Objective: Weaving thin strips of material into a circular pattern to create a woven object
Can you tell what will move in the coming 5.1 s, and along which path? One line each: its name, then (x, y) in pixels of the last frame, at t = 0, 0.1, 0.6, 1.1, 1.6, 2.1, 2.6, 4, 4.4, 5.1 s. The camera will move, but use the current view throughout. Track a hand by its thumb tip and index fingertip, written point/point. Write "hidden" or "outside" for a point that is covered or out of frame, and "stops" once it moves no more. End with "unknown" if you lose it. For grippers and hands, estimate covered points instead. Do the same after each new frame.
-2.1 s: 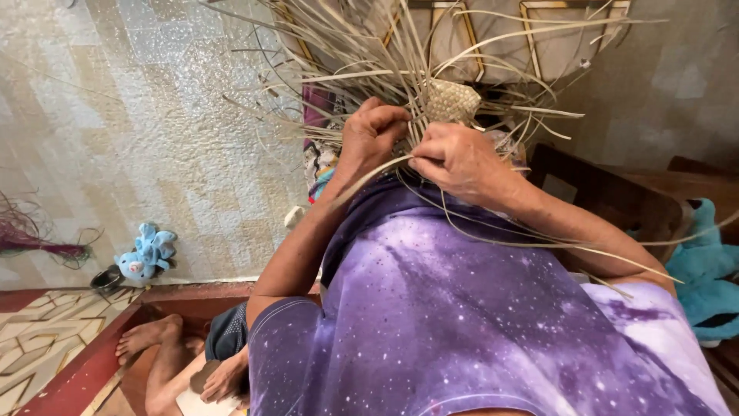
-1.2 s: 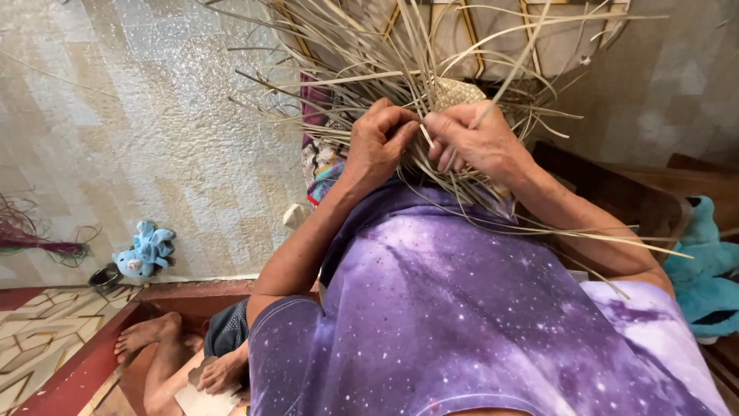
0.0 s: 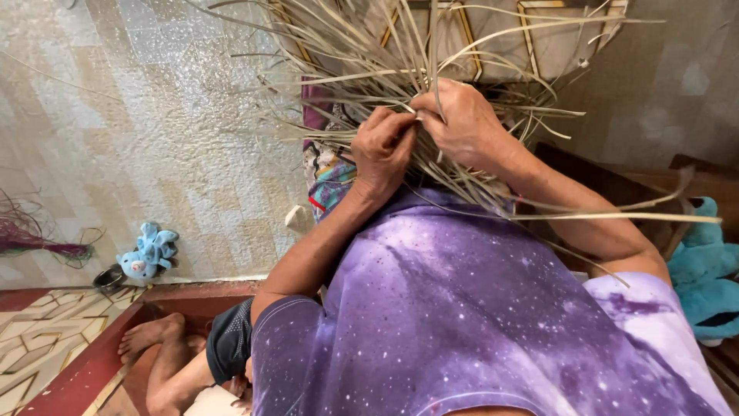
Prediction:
left hand: (411, 124)/(416, 118) (411, 119)/(413, 118) (410, 120)/(411, 120) (417, 121)/(414, 125) (416, 120)/(416, 118) (421, 125)/(415, 128) (413, 115)/(414, 122) (423, 118)/(420, 121) (416, 109)/(418, 118) (430, 111)/(412, 107)
right hand: (420, 110)/(415, 105) (417, 106)/(409, 107) (415, 125)/(414, 118) (428, 143)/(432, 142) (429, 143)/(430, 136) (428, 115)/(417, 104) (430, 138)/(435, 140) (435, 108)/(424, 106) (425, 126)/(438, 129) (446, 147)/(454, 160)

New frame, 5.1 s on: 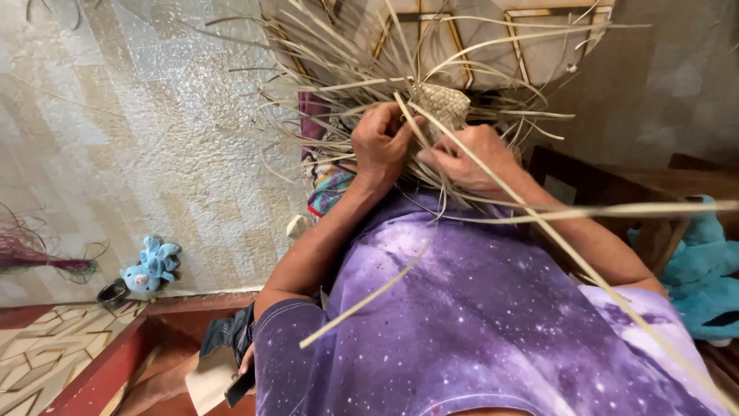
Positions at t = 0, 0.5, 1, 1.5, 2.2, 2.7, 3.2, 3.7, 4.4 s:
left hand: (423, 118)/(406, 114) (334, 5)/(335, 25) (390, 132)/(375, 128) (421, 120)/(404, 121) (417, 127)/(397, 106) (430, 120)/(395, 121) (422, 112)/(403, 114) (401, 123)/(377, 145) (400, 120)/(396, 120)
right hand: (440, 153)/(447, 165) (425, 162)/(440, 173) (468, 85)/(550, 22) (453, 68)/(446, 55) (424, 110)/(420, 108) (434, 105)/(424, 110) (420, 114)/(434, 117) (519, 61)/(466, 26) (447, 107)/(455, 83)

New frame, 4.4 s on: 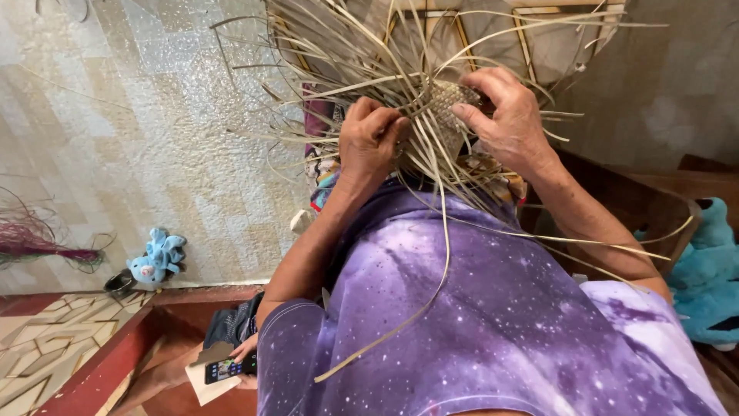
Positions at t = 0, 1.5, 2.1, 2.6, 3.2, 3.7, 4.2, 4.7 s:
partly woven straw piece with loose strips: (430, 118) (424, 128) stops
left hand: (405, 118)/(400, 118) (399, 140)/(405, 139) (403, 136)/(408, 136) (409, 135)/(410, 141) (413, 138)/(409, 138) (410, 129)/(410, 133) stops
right hand: (452, 105)/(461, 81) (451, 106)/(455, 89) (409, 151)/(415, 154) (423, 157)/(422, 158) (426, 134)/(418, 131) (408, 124)/(404, 116) (424, 169)/(425, 167) (428, 157)/(431, 154)

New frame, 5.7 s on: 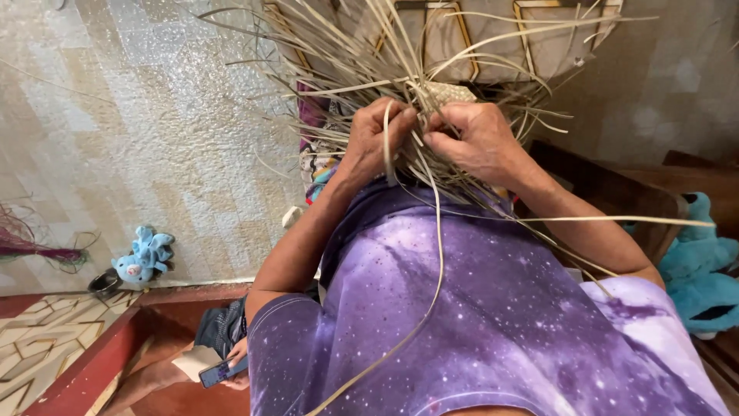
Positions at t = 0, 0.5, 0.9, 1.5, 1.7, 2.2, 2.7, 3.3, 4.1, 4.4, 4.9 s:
left hand: (412, 112)/(406, 128) (421, 120)/(405, 131) (422, 115)/(410, 124) (418, 115)/(409, 125) (419, 114)/(420, 108) (419, 111)/(418, 115) (423, 105)/(409, 108) (307, 1)/outside (411, 178)/(406, 170) (401, 113)/(405, 116) (426, 104)/(416, 106)
right hand: (428, 138)/(424, 130) (438, 139)/(443, 144) (441, 135)/(430, 132) (436, 100)/(425, 96) (425, 99)/(417, 93) (510, 181)/(440, 161) (430, 143)/(437, 150) (432, 145)/(437, 151) (431, 142)/(441, 152) (432, 142)/(441, 149) (428, 111)/(422, 104)

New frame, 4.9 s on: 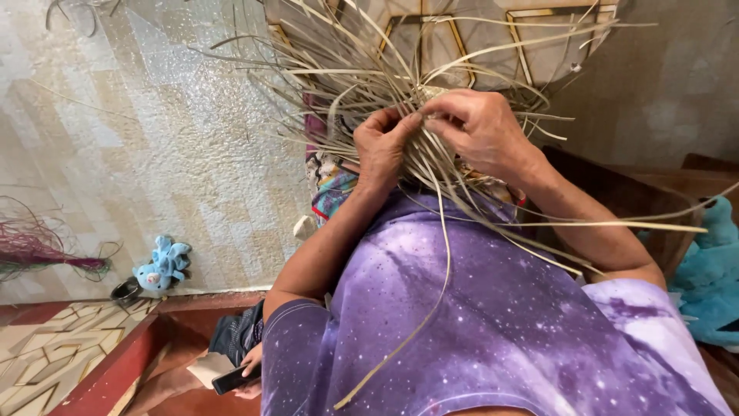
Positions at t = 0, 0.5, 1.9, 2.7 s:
left hand: (424, 113)/(415, 116) (414, 113)/(407, 108) (414, 110)/(395, 124) (401, 137)/(395, 148)
right hand: (424, 120)/(418, 113) (421, 116)/(415, 107) (376, 184)/(376, 176) (444, 121)/(445, 100)

